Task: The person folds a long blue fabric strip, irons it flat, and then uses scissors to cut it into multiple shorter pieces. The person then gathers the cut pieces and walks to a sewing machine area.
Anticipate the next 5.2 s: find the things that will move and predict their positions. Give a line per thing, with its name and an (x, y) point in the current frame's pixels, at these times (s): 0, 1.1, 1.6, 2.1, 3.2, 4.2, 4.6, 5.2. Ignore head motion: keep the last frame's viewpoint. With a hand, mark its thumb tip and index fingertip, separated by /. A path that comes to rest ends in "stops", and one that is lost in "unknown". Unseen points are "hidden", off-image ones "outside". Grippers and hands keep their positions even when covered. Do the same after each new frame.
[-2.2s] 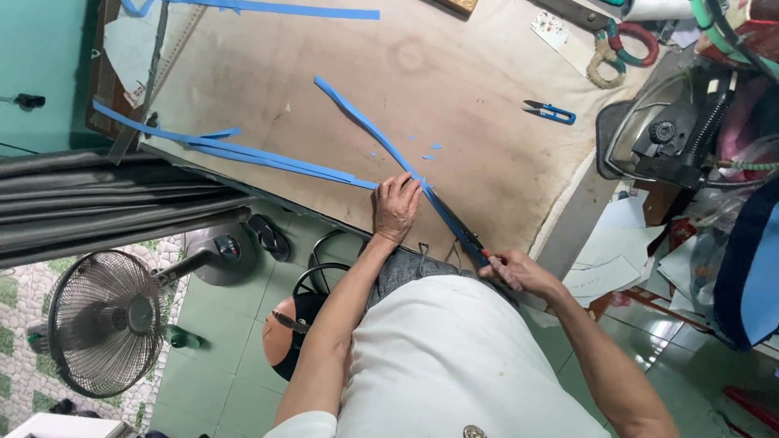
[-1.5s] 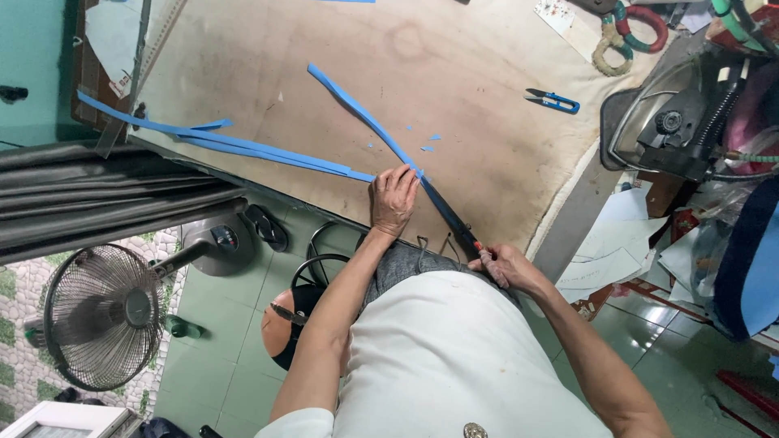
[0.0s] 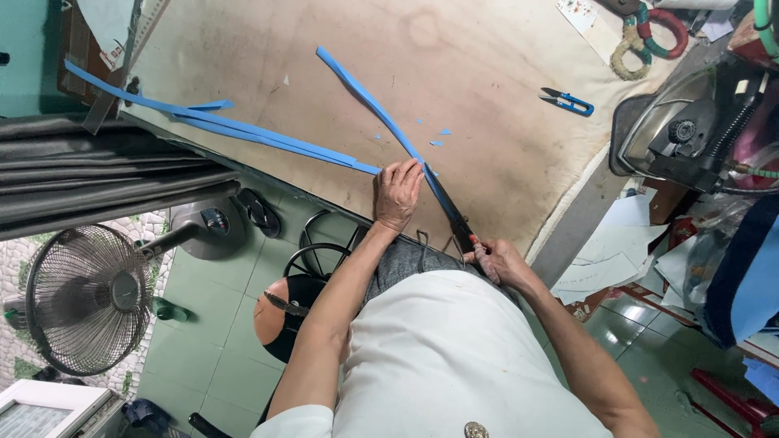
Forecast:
large tailor's shears with wrapped handles: (466, 232) (460, 223) (459, 220) (491, 190) (544, 174) stops
blue fabric strip: (417, 158) (412, 153) (411, 153) (412, 155) (327, 120) (242, 123) hidden hidden
blue fabric strip: outside outside outside outside outside outside (308, 38) (407, 135)
left hand: (423, 173)/(421, 165) (420, 172)/(420, 163) (416, 172)/(420, 164) (414, 170)/(418, 162) (208, 42)/(193, 33) (279, 105)/(278, 99) (302, 48)/(309, 34) (337, 64)/(340, 62)
right hand: (464, 251)/(463, 264) (455, 245)/(460, 252) (461, 238)/(463, 248) (495, 215)/(492, 219) (440, 195)/(445, 196) outside (418, 121)/(421, 111) (489, 222)/(495, 224)

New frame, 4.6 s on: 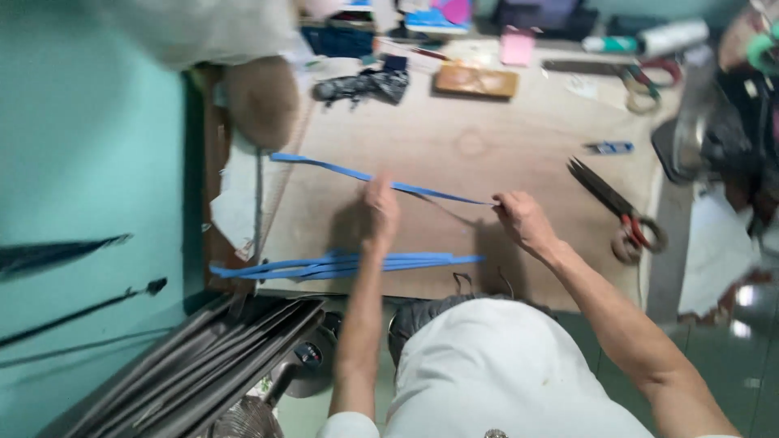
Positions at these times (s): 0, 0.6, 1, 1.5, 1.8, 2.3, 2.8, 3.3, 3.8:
large tailor's shears with wrapped handles: (621, 211) (621, 211) (621, 211) (617, 205) (612, 205) (595, 270) (570, 275) (563, 275) (558, 273)
blue fabric strip: (387, 184) (484, 222) (479, 238) (487, 240) (483, 238) stops
left hand: (382, 192)/(385, 180) (412, 192)/(414, 190) (413, 206)/(414, 203) (490, 245)/(487, 241) stops
right hand: (495, 209)/(495, 201) (587, 267)/(593, 266) (585, 287)/(590, 284) (621, 238)/(632, 224) (624, 238)/(635, 223) (624, 262)/(621, 271) (588, 276)/(595, 288) (572, 283)/(581, 295) (571, 285)/(578, 297)

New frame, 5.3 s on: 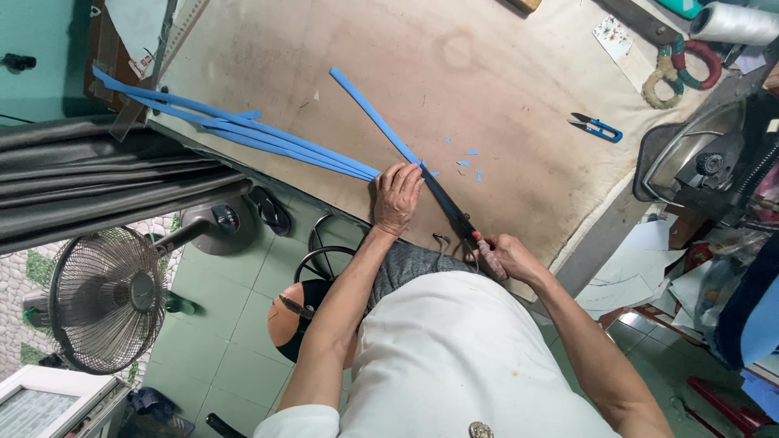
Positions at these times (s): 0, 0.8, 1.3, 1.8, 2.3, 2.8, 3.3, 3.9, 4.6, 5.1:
large tailor's shears with wrapped handles: (466, 227) (462, 222) (557, 155) (554, 163) stops
blue fabric strip: (416, 162) (413, 160) (427, 176) (435, 184) (255, 118) (241, 114) (235, 110) (231, 112) (233, 115) hidden
left hand: (423, 180)/(420, 170) (419, 178)/(421, 172) (410, 172)/(416, 165) (363, 96)/(356, 95) (131, 57)/(125, 61) (217, 102)/(213, 92) (327, 163)/(331, 149) (331, 161)/(333, 156) (343, 177)/(343, 167) (345, 183)/(353, 166)
right hand: (472, 252)/(475, 262) (471, 244)/(473, 255) (539, 203)/(547, 196) (499, 254)/(513, 245) (389, 180)/(388, 176) (363, 180)/(364, 169) (364, 174)/(368, 165) (370, 176)/(371, 168) (365, 181)/(371, 173) (351, 177)/(357, 176)

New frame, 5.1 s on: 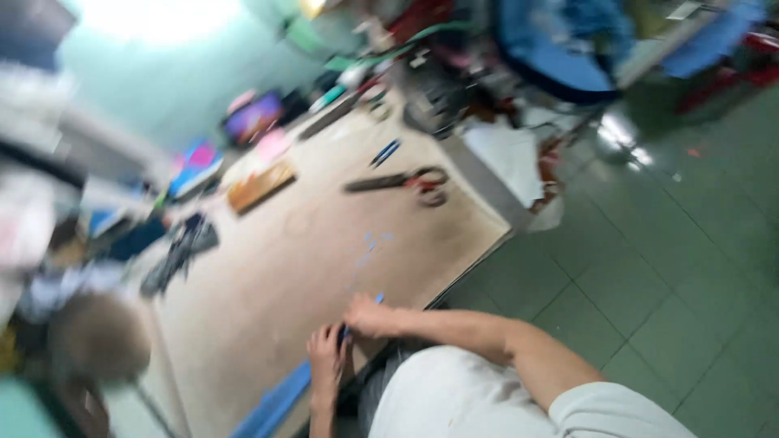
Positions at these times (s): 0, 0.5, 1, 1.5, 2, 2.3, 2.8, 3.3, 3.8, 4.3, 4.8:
bundle of blue fabric strips: (287, 392) (405, 304) (605, 241) outside outside outside outside outside outside outside outside
left hand: (351, 336)/(342, 323) (445, 293)/(450, 301) (701, 224)/(696, 233) outside outside outside outside outside outside outside outside
right hand: (350, 329)/(352, 324) (467, 279)/(466, 278) (730, 195)/(718, 186) outside outside outside outside outside outside outside outside

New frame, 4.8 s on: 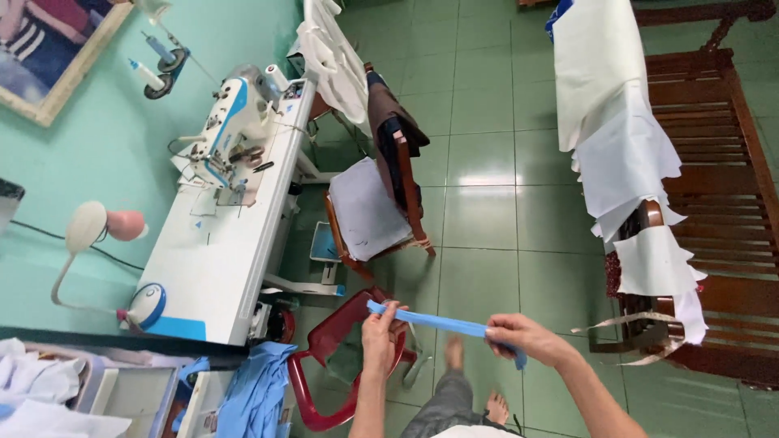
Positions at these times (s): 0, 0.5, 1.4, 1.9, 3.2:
bundle of blue fabric strips: (460, 326) (440, 203) (381, 99) (385, 96) hidden
left hand: (392, 305)/(397, 305) (383, 203)/(384, 206) (337, 123)/(338, 130) (357, 150)/(362, 155) (543, 429)/(554, 435)
right hand: (484, 333)/(491, 345) (462, 192)/(464, 203) (395, 71)/(399, 77) (393, 87)/(396, 96) (471, 293)/(471, 291)

